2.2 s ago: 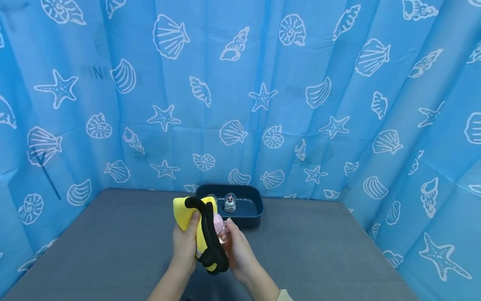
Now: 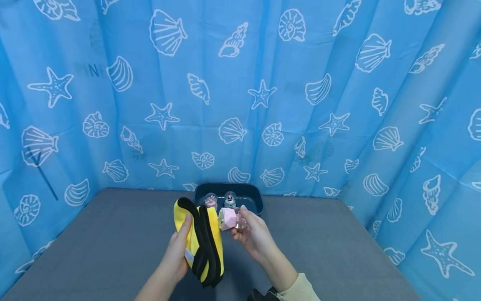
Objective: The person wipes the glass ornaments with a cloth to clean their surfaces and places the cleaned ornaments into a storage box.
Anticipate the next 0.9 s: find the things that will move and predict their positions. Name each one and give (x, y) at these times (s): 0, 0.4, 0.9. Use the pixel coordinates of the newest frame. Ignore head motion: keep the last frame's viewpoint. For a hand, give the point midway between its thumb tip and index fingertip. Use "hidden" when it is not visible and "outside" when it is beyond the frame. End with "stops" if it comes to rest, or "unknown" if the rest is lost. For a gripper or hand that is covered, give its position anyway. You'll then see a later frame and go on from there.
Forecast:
yellow cloth with black trim: (200, 240) (191, 242) (184, 242)
glass globe ornament with pink base: (232, 219) (240, 213) (249, 205)
left hand: (198, 218) (187, 216) (179, 218)
right hand: (240, 207) (247, 206) (256, 197)

